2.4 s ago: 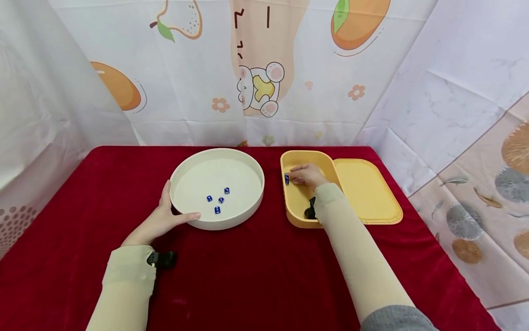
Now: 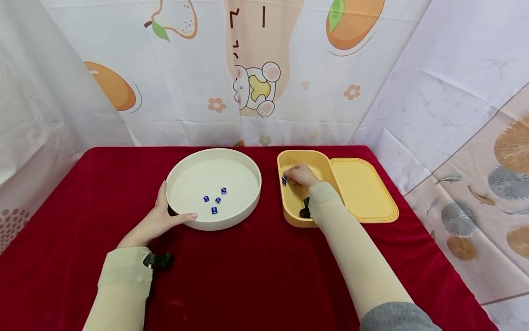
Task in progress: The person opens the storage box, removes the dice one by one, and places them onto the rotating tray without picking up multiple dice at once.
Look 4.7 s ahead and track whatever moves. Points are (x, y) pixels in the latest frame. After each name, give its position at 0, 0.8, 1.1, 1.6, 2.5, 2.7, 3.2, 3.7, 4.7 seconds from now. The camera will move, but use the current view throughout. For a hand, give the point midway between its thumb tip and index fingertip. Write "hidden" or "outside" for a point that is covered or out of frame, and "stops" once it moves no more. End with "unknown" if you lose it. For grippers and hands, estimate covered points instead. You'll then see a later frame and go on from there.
blue die: (285, 175) (291, 164) hidden hidden hidden hidden hidden hidden (239, 199)
right hand: (282, 175) (289, 163) (290, 155) (281, 146) (249, 158) (244, 164) (238, 180) (237, 188) (235, 190)

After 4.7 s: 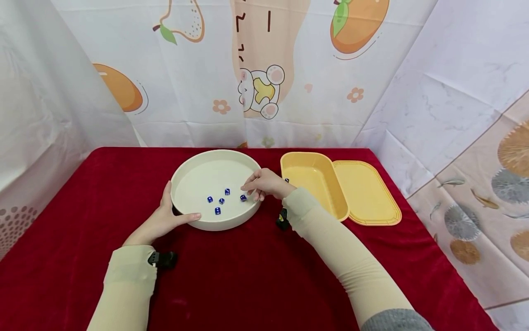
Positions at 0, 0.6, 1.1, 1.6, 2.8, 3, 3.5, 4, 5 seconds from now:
right hand: (239, 191) (242, 178) (261, 161) (278, 163) (288, 175) (286, 176) (285, 180) stops

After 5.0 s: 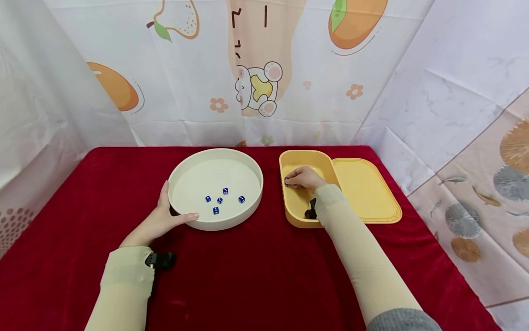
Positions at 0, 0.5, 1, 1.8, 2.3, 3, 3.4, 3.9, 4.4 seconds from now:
blue die: (286, 178) (287, 178) (290, 169) (284, 154) hidden hidden hidden (231, 169) (227, 177)
right hand: (283, 181) (284, 177) (286, 172) (282, 155) (266, 152) (244, 160) (238, 166) (226, 171) (221, 179)

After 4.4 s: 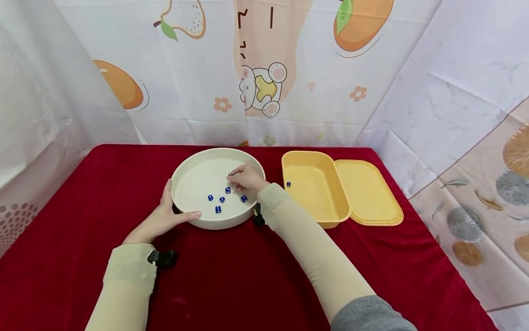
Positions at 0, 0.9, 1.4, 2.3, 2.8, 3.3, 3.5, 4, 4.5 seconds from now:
right hand: (224, 178) (225, 180) (227, 169) (259, 158) (280, 157) (287, 166) (287, 170) (287, 177) (285, 182)

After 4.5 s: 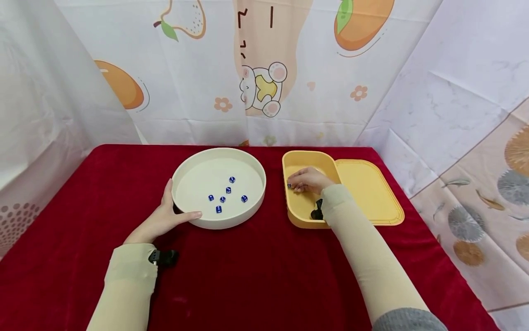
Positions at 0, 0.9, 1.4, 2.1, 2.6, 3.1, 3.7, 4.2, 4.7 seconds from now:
blue die: (289, 186) (289, 183) (288, 182) (294, 165) (286, 153) (267, 155) (250, 167) (247, 175) (248, 176)
right hand: (286, 182) (286, 186) (285, 182) (290, 167) (281, 156) (265, 157) (245, 169) (242, 178) (243, 179)

